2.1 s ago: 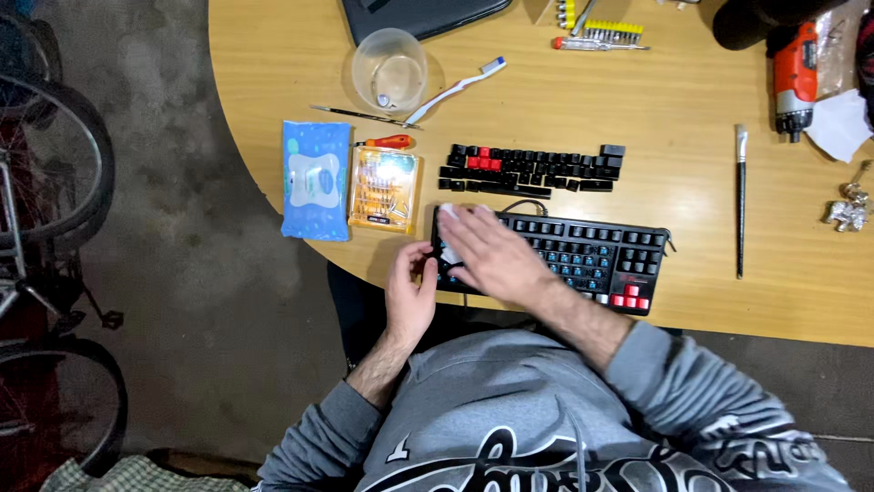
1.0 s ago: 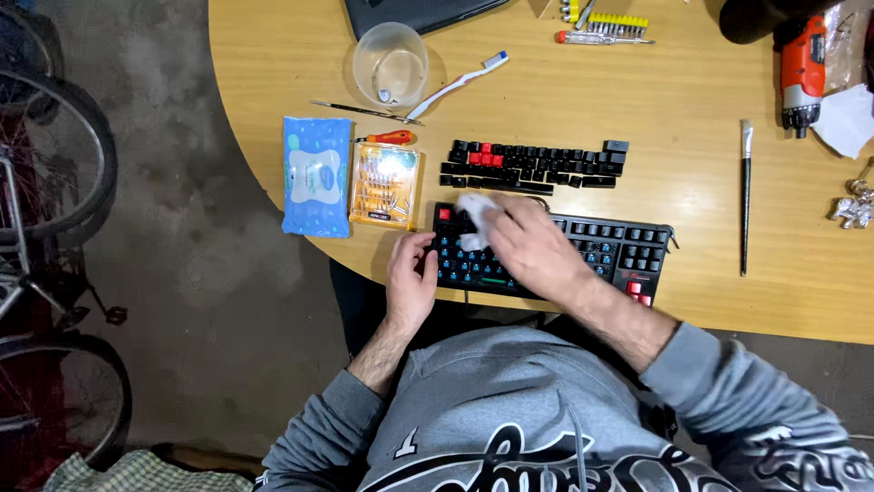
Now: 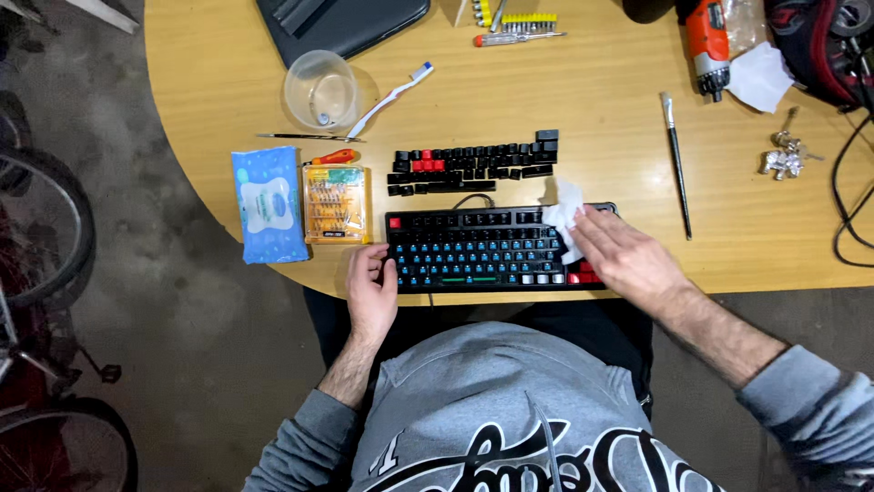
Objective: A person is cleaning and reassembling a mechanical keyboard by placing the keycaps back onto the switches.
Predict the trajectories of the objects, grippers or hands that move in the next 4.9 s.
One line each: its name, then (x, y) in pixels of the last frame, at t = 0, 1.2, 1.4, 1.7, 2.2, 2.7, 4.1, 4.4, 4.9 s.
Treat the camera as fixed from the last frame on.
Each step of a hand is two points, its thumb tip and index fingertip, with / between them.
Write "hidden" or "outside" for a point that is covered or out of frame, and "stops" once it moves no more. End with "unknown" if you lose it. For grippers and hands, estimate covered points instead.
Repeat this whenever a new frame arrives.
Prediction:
white wet wipe: (564, 216) (584, 229) (568, 280) (494, 303) (516, 316) (504, 244) (554, 297) (529, 294) (581, 312)
wide black keycap: (548, 135) (548, 135) (548, 135) (548, 135) (548, 135) (548, 135) (550, 126) (549, 113) hidden
left hand: (389, 262)/(386, 248) (387, 261)/(380, 247) (398, 257)/(389, 243) (499, 327)/(498, 283) (503, 310)/(506, 297) (448, 227)/(471, 213) (548, 124)/(547, 116) (546, 124)/(544, 105) (533, 310)/(535, 297)
right hand: (587, 244)/(575, 232) (597, 267)/(581, 256) (589, 301)/(568, 296) (508, 294)/(503, 272) (547, 282)/(499, 243) (476, 341)/(458, 228) (557, 260)/(528, 294) (530, 297)/(506, 262) (571, 308)/(575, 301)

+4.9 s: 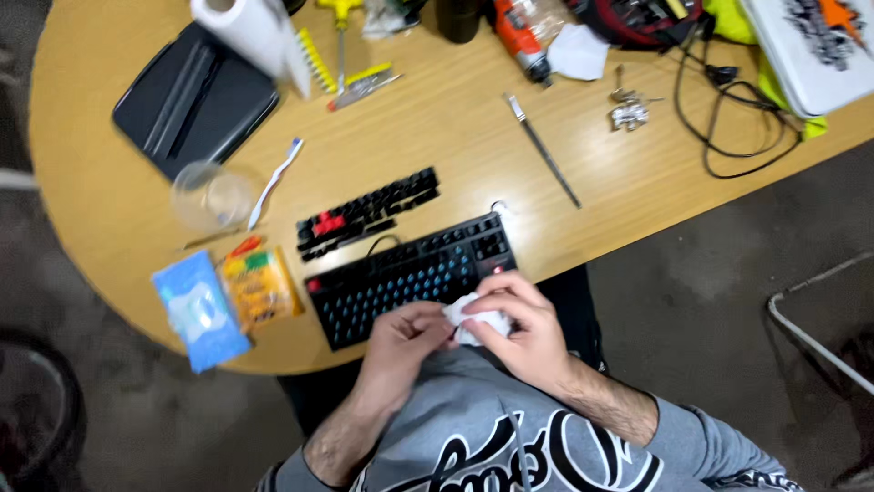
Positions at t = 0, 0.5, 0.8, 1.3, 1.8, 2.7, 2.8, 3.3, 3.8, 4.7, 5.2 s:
white wet wipe: (477, 318) (440, 381) (451, 391) (452, 379) (490, 332) (490, 316) (456, 361) (426, 391) (513, 353) (438, 372) (459, 343)
wide black keycap: hidden hidden hidden (437, 390) (430, 368) (433, 378) (430, 377) (431, 382) (433, 388) (432, 376) (431, 370)
left hand: (452, 327)/(451, 314) (444, 379)/(447, 379) (446, 388)/(438, 388) (449, 388)/(444, 367) (441, 374)/(438, 342) (451, 382)/(437, 368) (450, 378)/(438, 368) (455, 394)/(451, 387) (452, 395)/(452, 376) (448, 384)/(448, 387) (445, 373)/(445, 358)
right hand: (467, 318)/(469, 310) (452, 403)/(437, 384) (452, 417)/(444, 396) (459, 395)/(446, 375) (495, 333)/(494, 327) (503, 330)/(501, 319) (464, 379)/(457, 366) (440, 401)/(418, 393) (523, 339)/(517, 342) (435, 386)/(424, 362) (459, 375)/(459, 352)

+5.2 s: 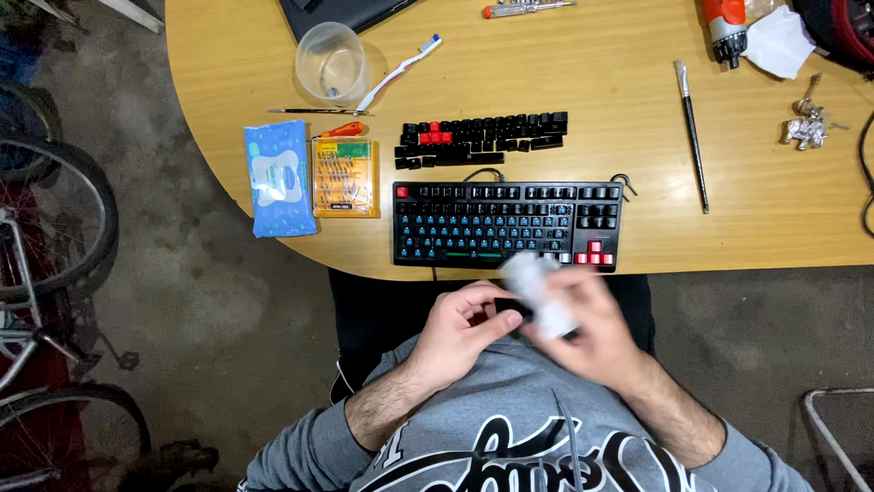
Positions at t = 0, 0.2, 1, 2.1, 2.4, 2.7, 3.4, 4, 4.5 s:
white wet wipe: (539, 294) (518, 318) (544, 282) (539, 309) (521, 315) (520, 315) (556, 303) (579, 292) (577, 289)
wide black keycap: (511, 309) (511, 307) (512, 297) hidden hidden hidden (522, 285) hidden hidden
left hand: (520, 318)/(522, 303) (523, 334)/(523, 321) (519, 315)/(515, 308) (521, 325)/(522, 305) (524, 322)/(523, 301) (521, 319)/(523, 300) (524, 290)/(531, 273) (558, 215)/(558, 212) (563, 211)/(560, 208)
right hand: (528, 326)/(539, 302) (521, 327)/(513, 315) (531, 316)/(547, 294) (529, 319)/(525, 304) (517, 328)/(504, 305) (524, 323)/(504, 311) (532, 292)/(531, 274) (564, 268)/(565, 258) (551, 278)/(553, 270)

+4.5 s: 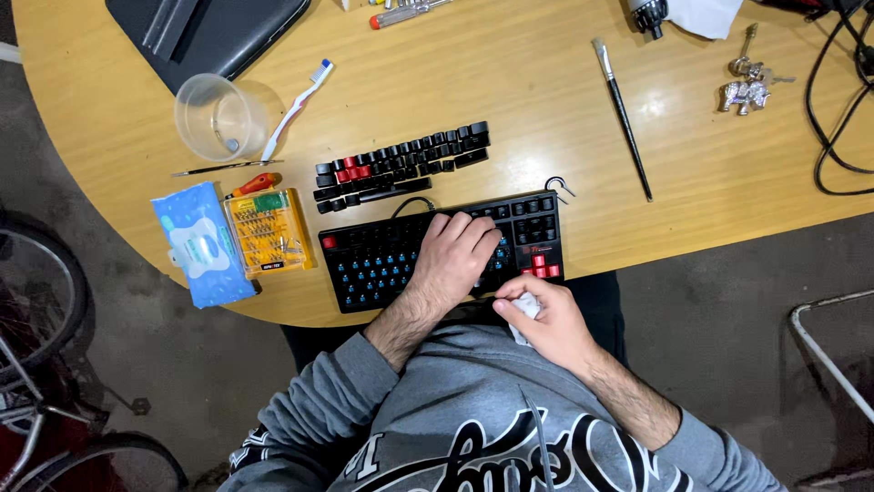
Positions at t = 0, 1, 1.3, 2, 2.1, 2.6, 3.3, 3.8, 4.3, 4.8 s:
white wet wipe: (524, 313) (520, 312) (497, 305) (458, 299) (458, 298) (451, 304) (481, 313) (441, 350) (437, 372) (468, 355)
medium black keycap: (324, 168) (324, 168) (324, 168) (332, 169) (332, 169) (327, 161) (398, 324) (408, 332) (417, 339) (426, 346)
left hand: (496, 236)/(493, 232) (503, 272)/(498, 236) (432, 254)/(420, 235) (320, 169)/(321, 160) (315, 172)/(328, 155) (319, 166)/(315, 163) (407, 335)/(410, 316) (444, 357)/(441, 343) (448, 365)/(449, 358) (435, 356)/(427, 347)
right hand: (498, 305)/(499, 296) (494, 302)/(494, 287) (488, 315)/(480, 272) (442, 311)/(438, 303) (444, 309)/(440, 301) (445, 323)/(441, 278) (467, 291)/(471, 287) (444, 375)/(417, 347) (436, 389)/(411, 370) (448, 383)/(441, 328)

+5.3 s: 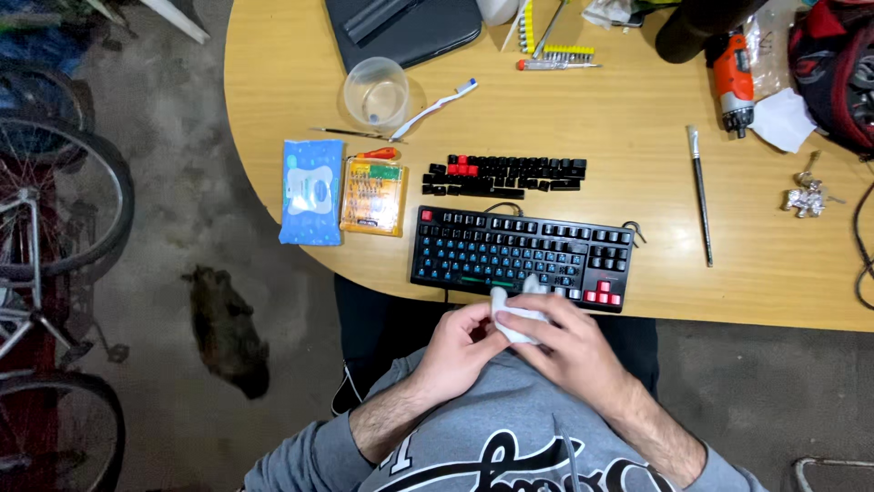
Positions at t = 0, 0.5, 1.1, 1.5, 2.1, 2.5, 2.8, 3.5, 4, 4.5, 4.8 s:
white wet wipe: (518, 317) (517, 331) (541, 313) (526, 333) (526, 329) (525, 318) (526, 333) (543, 334) (513, 325) (518, 319) (518, 320)
medium black keycap: hidden hidden (485, 319) (493, 322) (504, 326) (499, 311) (498, 317) (500, 325) (488, 306) (425, 243) (422, 243)
left hand: (516, 326)/(515, 331) (513, 345)/(510, 347) (506, 330)/(495, 319) (518, 344)/(508, 340) (508, 324)/(510, 327) (497, 319)/(498, 318) (488, 320)/(487, 313) (502, 329)/(497, 315) (493, 313)/(491, 309) (425, 250)/(427, 248) (422, 246)/(425, 241)
right hand: (509, 334)/(500, 319) (505, 343)/(506, 335) (518, 334)/(535, 282) (511, 348)/(504, 325) (508, 331)/(504, 317) (507, 326)/(507, 321) (503, 344)/(515, 341) (513, 352)/(535, 344) (497, 313)/(497, 306) (503, 307)/(499, 299) (503, 309)/(498, 301)

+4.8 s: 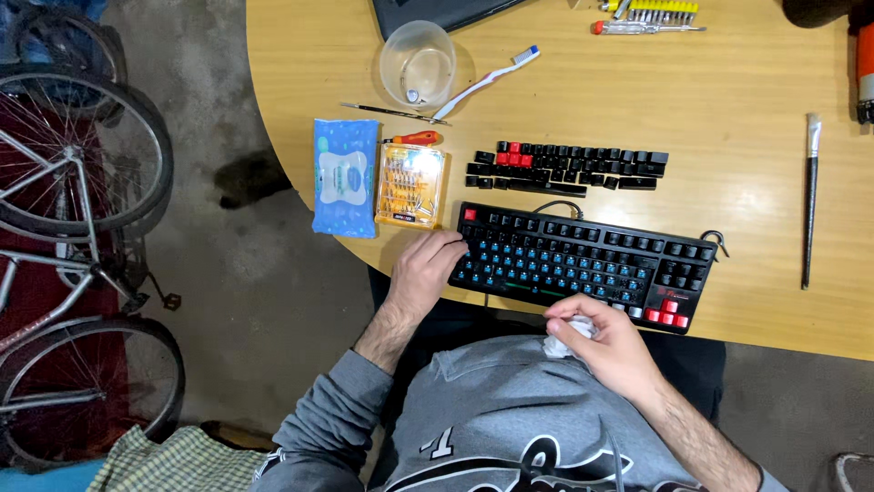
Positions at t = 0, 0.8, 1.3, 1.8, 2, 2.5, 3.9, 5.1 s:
left hand: (464, 247)/(467, 241) (461, 247)/(464, 242) (466, 252)/(470, 243) (485, 275)/(470, 243) (485, 274)/(469, 244) (478, 161)/(487, 150) (556, 339)/(556, 333) (562, 350)/(550, 310)
right hand: (551, 324)/(546, 314) (554, 326)/(549, 317) (552, 326)/(547, 316) (552, 323)/(547, 314) (553, 321)/(547, 313) (557, 316)/(550, 314) (562, 362)/(556, 341) (557, 367)/(549, 337)

